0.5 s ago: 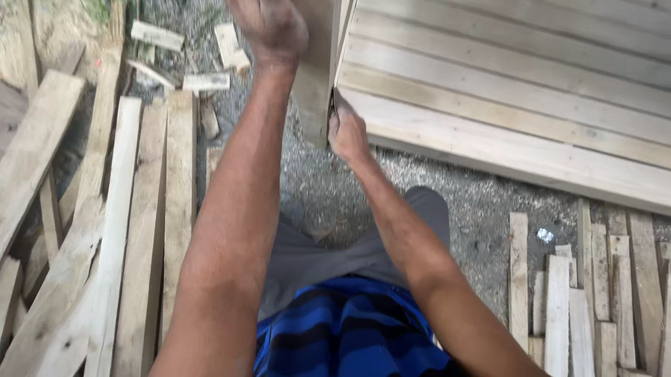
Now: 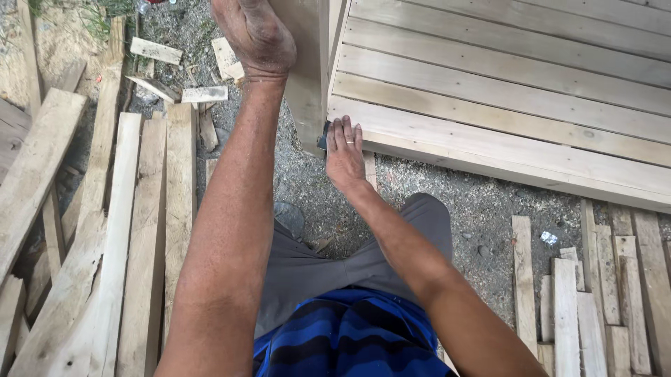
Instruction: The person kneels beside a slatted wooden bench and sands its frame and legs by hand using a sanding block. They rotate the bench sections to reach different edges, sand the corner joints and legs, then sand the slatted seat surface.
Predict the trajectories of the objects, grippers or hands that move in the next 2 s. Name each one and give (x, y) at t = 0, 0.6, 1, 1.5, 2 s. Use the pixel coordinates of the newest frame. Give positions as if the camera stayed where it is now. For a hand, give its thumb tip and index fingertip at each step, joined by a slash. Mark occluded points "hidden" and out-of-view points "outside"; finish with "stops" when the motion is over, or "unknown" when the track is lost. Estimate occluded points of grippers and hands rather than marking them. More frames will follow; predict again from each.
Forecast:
dark sanding block: (326, 136) (342, 130) (398, 133) (442, 140) (447, 137)
left hand: outside outside/(242, 7) (357, 124)/(347, 109) (319, 29)/outside (325, 33)/outside
right hand: (354, 149)/(345, 117) (335, 146)/(340, 117) (373, 138)/(388, 114) (411, 140)/(425, 121) (417, 141)/(419, 122)

